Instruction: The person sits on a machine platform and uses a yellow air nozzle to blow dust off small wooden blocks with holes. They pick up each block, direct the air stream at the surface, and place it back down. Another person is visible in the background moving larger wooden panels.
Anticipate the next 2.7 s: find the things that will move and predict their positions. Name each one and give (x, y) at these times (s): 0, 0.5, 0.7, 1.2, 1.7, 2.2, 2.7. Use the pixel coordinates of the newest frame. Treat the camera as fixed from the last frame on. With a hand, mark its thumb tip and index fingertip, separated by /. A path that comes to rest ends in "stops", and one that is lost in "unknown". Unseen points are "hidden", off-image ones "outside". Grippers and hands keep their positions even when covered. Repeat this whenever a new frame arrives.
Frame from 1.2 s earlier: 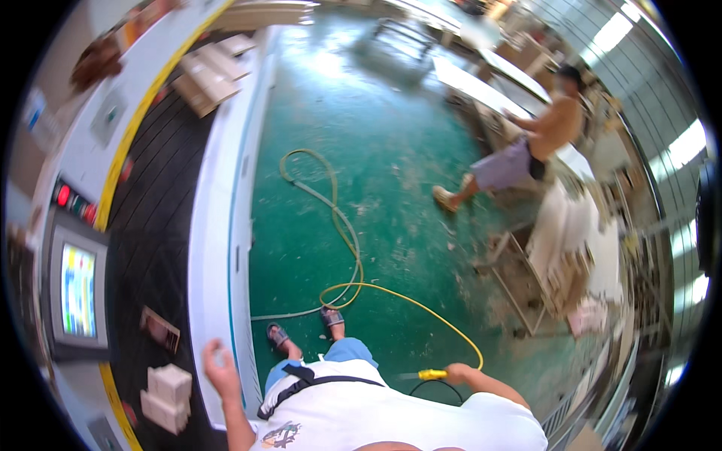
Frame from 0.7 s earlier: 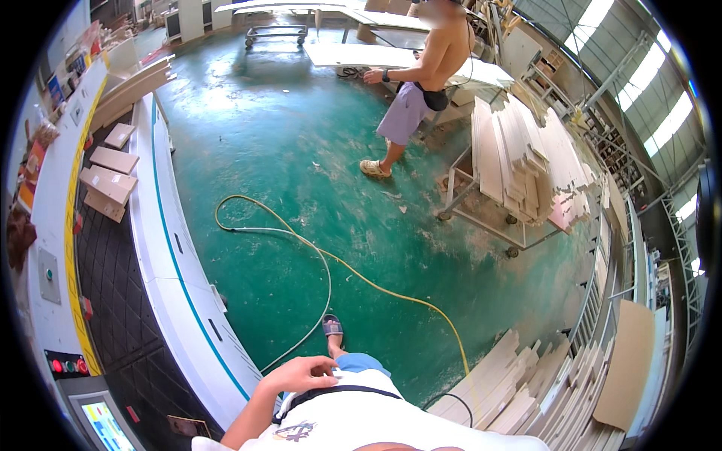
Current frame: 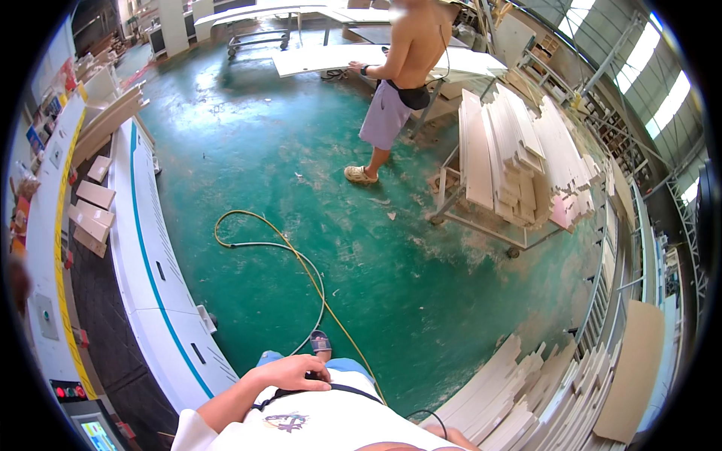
left hand: (328, 389)/(328, 381) (281, 343)/(279, 336) (258, 306)/(257, 305) (217, 263)/(228, 266) (239, 217)/(241, 229) (243, 219)/(246, 228) (232, 229)/(219, 237)
right hand: (413, 436)/(410, 439) (318, 341)/(315, 338) (284, 302)/(290, 306) (243, 248)/(259, 259) (263, 210)/(268, 215) (236, 210)/(240, 223) (233, 224)/(229, 231)

